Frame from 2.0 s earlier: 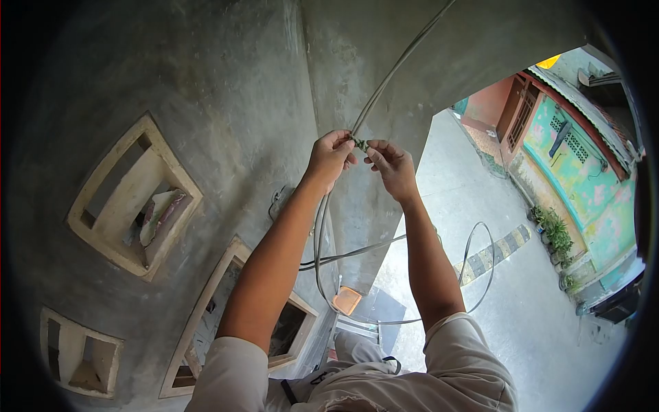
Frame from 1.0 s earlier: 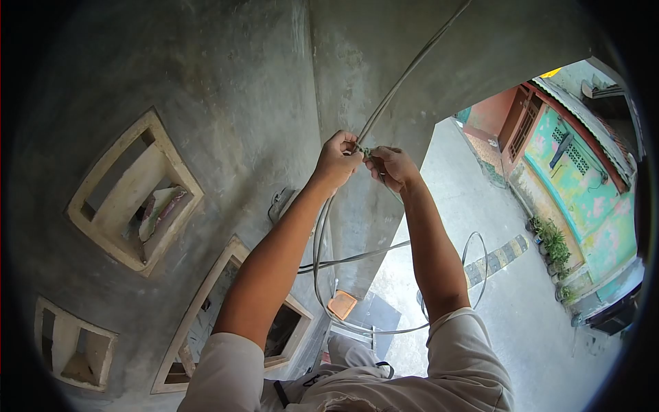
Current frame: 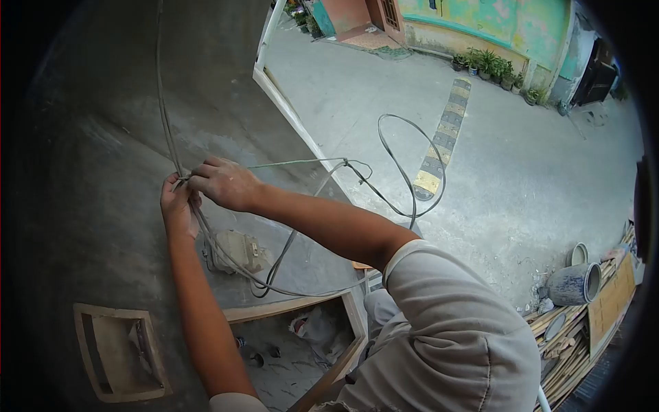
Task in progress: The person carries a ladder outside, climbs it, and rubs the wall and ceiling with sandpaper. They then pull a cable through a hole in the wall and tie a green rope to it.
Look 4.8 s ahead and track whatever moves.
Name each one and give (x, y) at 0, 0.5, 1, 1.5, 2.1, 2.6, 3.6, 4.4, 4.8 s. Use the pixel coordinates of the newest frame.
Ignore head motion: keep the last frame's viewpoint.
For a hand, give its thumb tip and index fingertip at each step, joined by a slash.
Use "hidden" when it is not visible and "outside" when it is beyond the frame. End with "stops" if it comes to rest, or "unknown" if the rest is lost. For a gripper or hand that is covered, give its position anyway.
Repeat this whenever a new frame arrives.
grey electrical cable: (209, 237) (221, 245) (223, 250) (222, 252) (217, 245) (223, 256) (222, 253) (217, 260) (220, 261)
thin green rope: (293, 162) (290, 168) (236, 170) (229, 171) (234, 168) (277, 169) (198, 173) (193, 175) (198, 178)
right hand: (203, 187)/(196, 181) (197, 184)/(192, 174) (198, 149)/(199, 146) (203, 161)/(206, 171) (194, 160)/(195, 165) (199, 154)/(198, 135) (194, 162)/(194, 167) (192, 167)/(197, 163) (198, 174)/(200, 168)

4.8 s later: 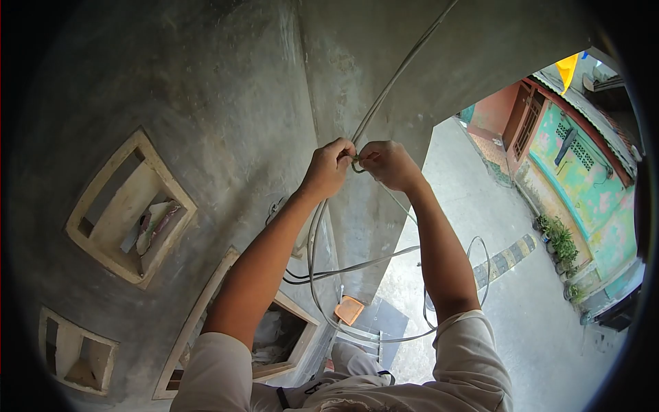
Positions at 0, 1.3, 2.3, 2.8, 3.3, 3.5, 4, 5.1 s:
grey electrical cable: (312, 237) (339, 223) (329, 224) (322, 225) (316, 229) (304, 232) (292, 244) (271, 255)
thin green rope: (357, 165) (356, 162) (357, 161) (360, 162) (358, 160) (357, 168) (361, 160) (440, 229)
left hand: (347, 155)/(351, 149) (351, 161)/(352, 149) (347, 157)/(348, 154) (350, 160)/(350, 154) (349, 160)/(348, 154) (348, 160)/(347, 154) (346, 159)/(346, 152) (313, 189)/(313, 189)
right hand: (361, 162)/(363, 159) (368, 159)/(365, 153) (364, 151)/(360, 159) (366, 146)/(358, 151) (361, 144)/(357, 146) (356, 160)/(351, 158) (386, 140)/(374, 147) (468, 168)/(462, 174)

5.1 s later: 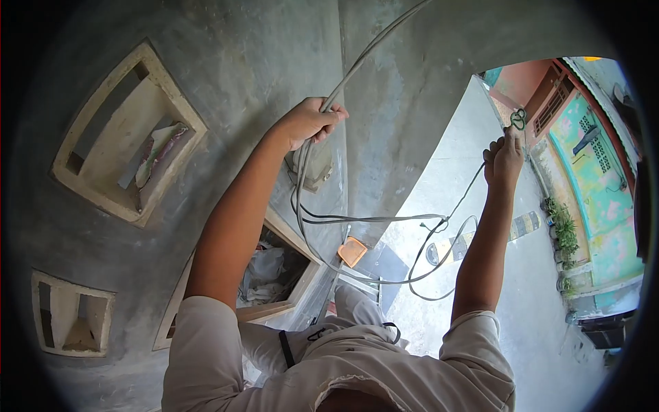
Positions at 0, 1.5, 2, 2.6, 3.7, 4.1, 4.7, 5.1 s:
grey electrical cable: (302, 180) (392, 280) (418, 302) (406, 292) (388, 306) (385, 316) (379, 315) (374, 321)
thin green rope: (474, 180) (454, 306) (430, 289) (444, 284) (450, 292) (449, 297) (447, 298) (452, 298)
left hand: (344, 114)/(343, 115) (431, 287)/(427, 248) (466, 281)/(471, 280) (455, 267)/(458, 266) (457, 272)/(459, 270) (453, 280)/(455, 275) (452, 283)/(453, 278) (454, 288)/(456, 282)
right hand: (511, 124)/(504, 129) (502, 168)/(486, 174) (512, 96)/(478, 120) (463, 272)/(464, 268) (470, 275)/(473, 266) (469, 289)/(470, 277) (461, 291)/(465, 286) (459, 300)/(461, 294)

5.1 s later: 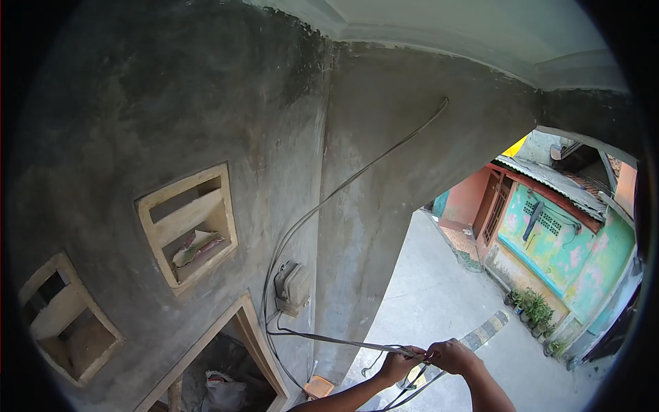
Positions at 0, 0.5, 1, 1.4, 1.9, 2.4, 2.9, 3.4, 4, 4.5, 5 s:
grey electrical cable: (371, 346) (370, 342) (369, 340) (386, 325) (393, 321) (383, 326) (384, 318) (386, 311) (369, 199) (340, 237) (327, 260)
thin green rope: (424, 360) (424, 357) (428, 357) (456, 337) (421, 373) (418, 323) (563, 315) outside (507, 237) (487, 279) (489, 289)
left hand: (423, 354)/(424, 352) (425, 349)/(424, 347) (420, 349)/(420, 349) (424, 339)/(423, 337) (422, 336)/(422, 335) (423, 343)/(423, 341) (424, 337)/(424, 338) (426, 308)/(428, 308) (322, 262)/(342, 266) (354, 354)/(352, 345) (370, 358)/(370, 358)
right hand: (430, 357)/(430, 355) (440, 346)/(438, 341) (442, 361)/(450, 358) (507, 326)/(508, 312) (428, 386)/(421, 384) (431, 317)/(418, 324) (559, 343)/(574, 343) (451, 405)/(450, 409) (513, 234)/(512, 228) (527, 231)/(524, 220) (529, 241)/(528, 230)

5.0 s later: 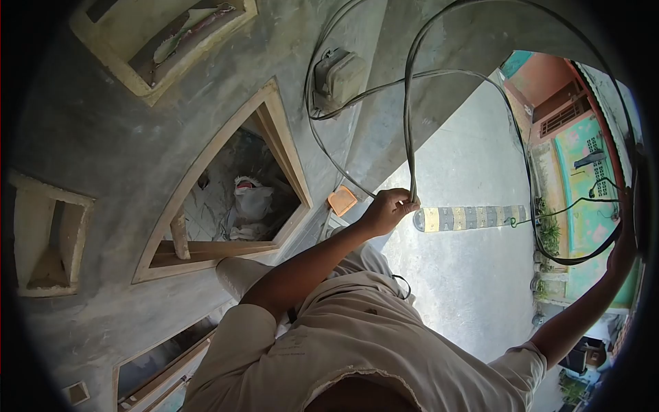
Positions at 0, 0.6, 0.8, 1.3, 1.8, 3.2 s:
grey electrical cable: (427, 26) outside outside (508, 5) (532, 17) outside
thin green rope: (571, 206) (563, 202) (566, 205) (556, 214) (557, 210) hidden
left hand: (417, 204)/(416, 203) (506, 115)/(501, 131) (521, 21)/(506, 34) outside outside outside
right hand: (630, 206)/(632, 193) (627, 207)/(629, 196) (625, 207)/(626, 193) (607, 202)/(605, 195) (609, 203)/(607, 196) unknown

